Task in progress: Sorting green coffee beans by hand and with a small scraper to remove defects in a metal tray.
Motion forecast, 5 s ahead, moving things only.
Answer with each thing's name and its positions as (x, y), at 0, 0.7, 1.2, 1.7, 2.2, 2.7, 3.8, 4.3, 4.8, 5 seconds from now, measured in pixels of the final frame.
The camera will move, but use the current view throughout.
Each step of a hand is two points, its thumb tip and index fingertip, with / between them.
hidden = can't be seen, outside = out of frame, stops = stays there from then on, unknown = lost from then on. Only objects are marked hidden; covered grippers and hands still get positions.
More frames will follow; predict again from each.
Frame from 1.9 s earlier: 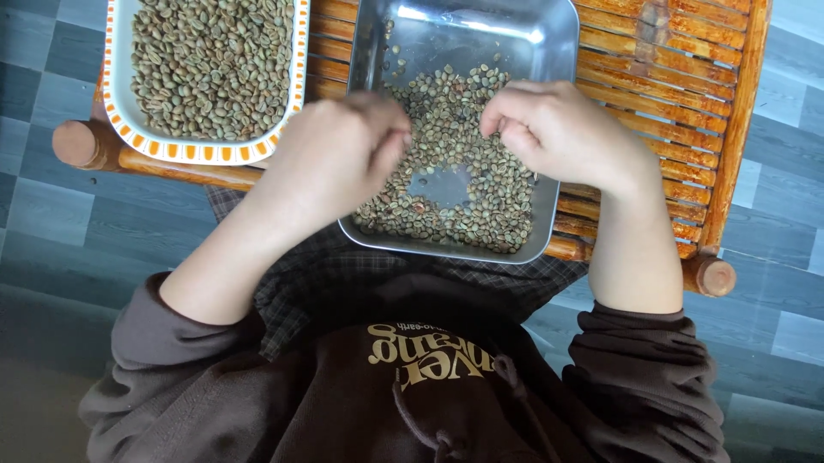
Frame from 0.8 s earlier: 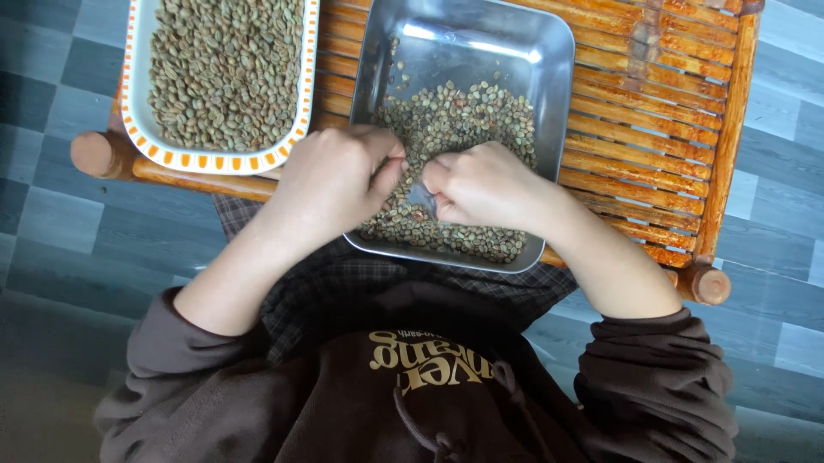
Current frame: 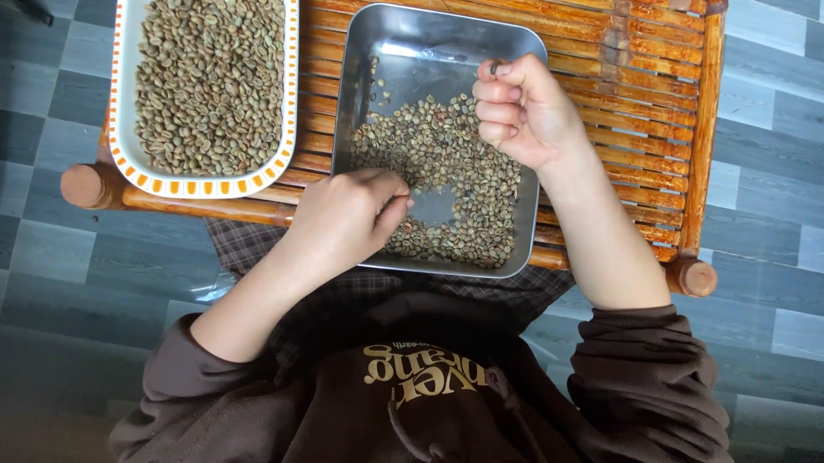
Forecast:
green coffee bean: (494, 68) (428, 180) hidden hidden hidden hidden hidden hidden hidden hidden
left hand: (398, 199)/(396, 199) (394, 144)/(435, 159) (293, 112)/(305, 94) (373, 185)/(393, 172) (387, 182)/(391, 166) (304, 115)/(308, 102) (393, 163)/(411, 145) (409, 196)/(413, 193) (417, 204)/(418, 203) (402, 186)/(414, 184)
right hand: (502, 74)/(502, 74) (468, 166)/(420, 159) (456, 154)/(432, 148) (448, 157)/(430, 159) (454, 153)/(439, 159) (470, 183)/(461, 180) (448, 205)/(436, 197) (459, 202)/(449, 185) (460, 202)/(455, 183) (455, 200)/(454, 203)

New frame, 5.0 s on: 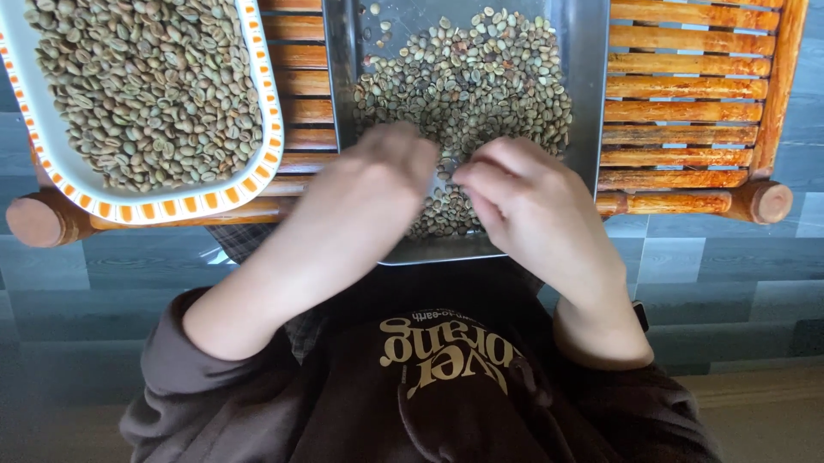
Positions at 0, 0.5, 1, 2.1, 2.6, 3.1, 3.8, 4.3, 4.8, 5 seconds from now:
green coffee bean: hidden hidden hidden hidden hidden hidden hidden hidden (546, 173) (527, 177)
left hand: (392, 170)/(408, 164) (352, 180)/(369, 156) (393, 170)/(409, 170) (435, 163)/(435, 163) (451, 171)/(457, 173) (422, 117)/(456, 99) (439, 154)/(447, 120) (450, 156)/(451, 159) (461, 191)/(480, 192) (504, 197)/(532, 181)
right hand: (469, 180)/(467, 188) (447, 199)/(444, 201) (563, 174)/(562, 157) (593, 165)/(582, 112) (592, 170)/(576, 122) (600, 136)/(568, 79) (516, 221)/(493, 183) (515, 202)/(507, 195) (555, 175)/(546, 160) (537, 178)/(527, 170)

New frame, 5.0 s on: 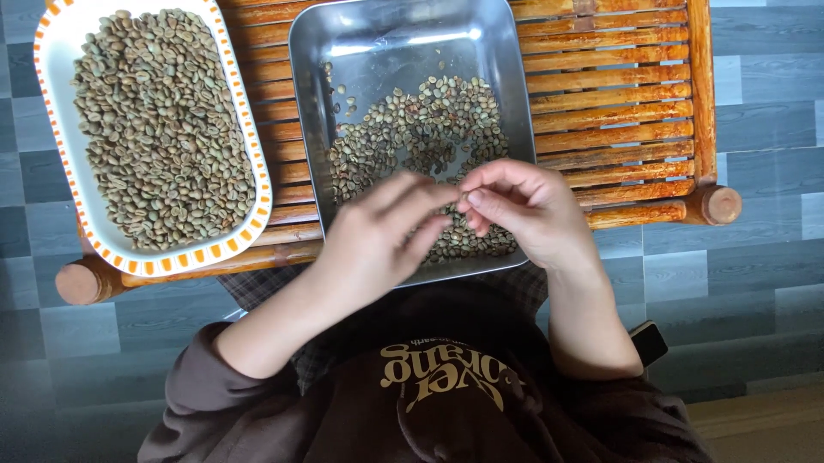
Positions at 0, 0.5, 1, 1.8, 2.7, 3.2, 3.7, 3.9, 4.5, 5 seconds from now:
left hand: (440, 212)/(457, 196) (362, 201)/(385, 175) (237, 164)/(231, 158) (425, 216)/(431, 220) (402, 191)/(417, 181) (384, 204)/(388, 207) (394, 198)/(404, 201) (403, 199)/(411, 206) (387, 204)/(383, 204) (368, 207)/(397, 211)
right hand: (472, 196)/(462, 190) (472, 186)/(461, 179) (441, 218)/(429, 211) (501, 178)/(495, 170) (481, 167)/(464, 155) (452, 199)/(436, 193) (440, 219)/(431, 212) (451, 209)/(441, 211) (450, 227)/(439, 226) (441, 224)/(438, 223)

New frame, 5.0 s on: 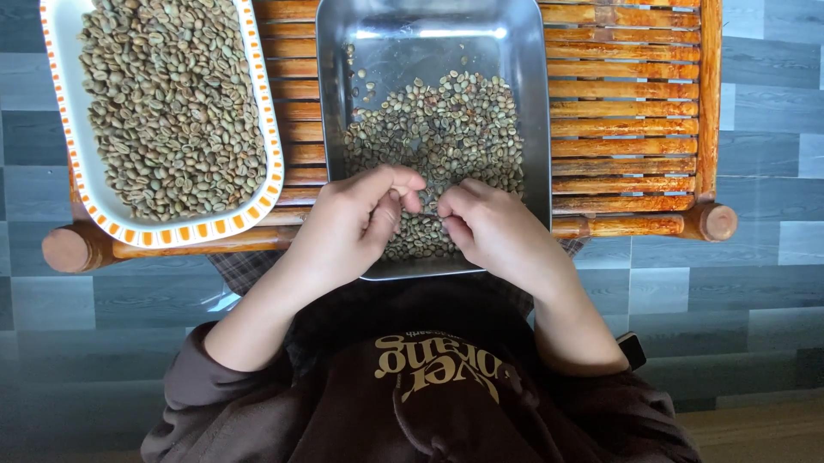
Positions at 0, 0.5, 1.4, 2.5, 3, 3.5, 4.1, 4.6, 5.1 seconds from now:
left hand: (390, 195)/(420, 200) (385, 202)/(420, 187) (428, 205)/(434, 205) (406, 179)/(416, 144) (392, 156)/(417, 149) (319, 155)/(313, 130) (425, 149)/(424, 155) (233, 151)/(239, 137) (381, 188)/(387, 173)
right hand: (452, 220)/(449, 219) (493, 197)/(480, 202) (470, 192)/(466, 188) (477, 171)/(463, 171) (476, 160)/(466, 164) (489, 194)/(485, 185) (533, 192)/(533, 190) (465, 168)/(455, 171) (455, 205)/(446, 203)

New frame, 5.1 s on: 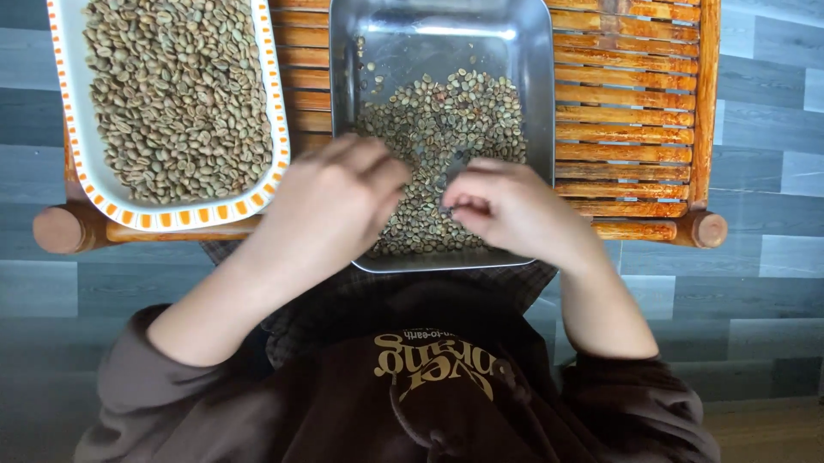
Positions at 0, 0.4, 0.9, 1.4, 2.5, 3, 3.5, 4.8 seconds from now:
left hand: (391, 187)/(398, 173) (382, 183)/(392, 168) (346, 149)/(341, 140) (333, 145)/(331, 138) (403, 194)/(410, 196) (454, 224)/(464, 214) (446, 212)/(450, 209) (415, 145)/(410, 180)
right hand: (459, 210)/(451, 208) (455, 215)/(451, 219) (445, 235)/(433, 238) (404, 242)/(379, 231) (500, 202)/(483, 192) (509, 192)/(495, 187) (487, 231)/(483, 231) (465, 219)/(457, 220)

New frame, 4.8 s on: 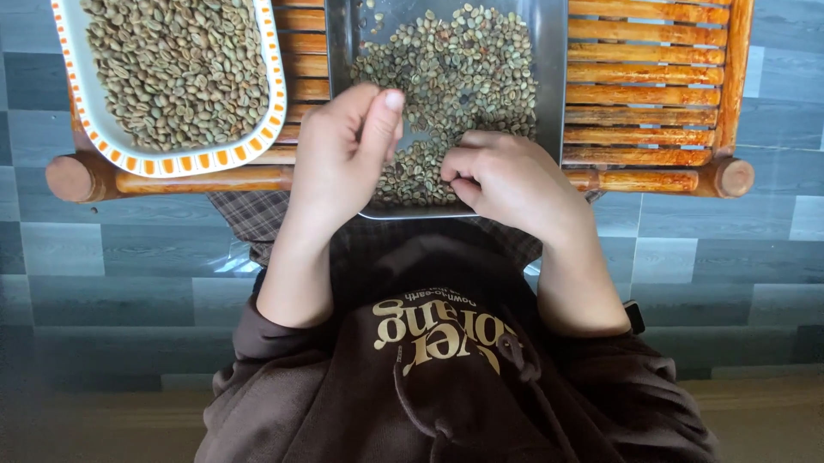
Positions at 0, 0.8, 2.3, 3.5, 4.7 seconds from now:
left hand: (396, 97)/(395, 139) (277, 83)/(289, 59) (348, 94)/(354, 108) (360, 115)/(360, 60) (278, 79)/(274, 60)
right hand: (463, 182)/(454, 185) (438, 159)/(409, 157) (439, 141)/(425, 134) (440, 105)/(417, 111) (427, 118)/(405, 108)

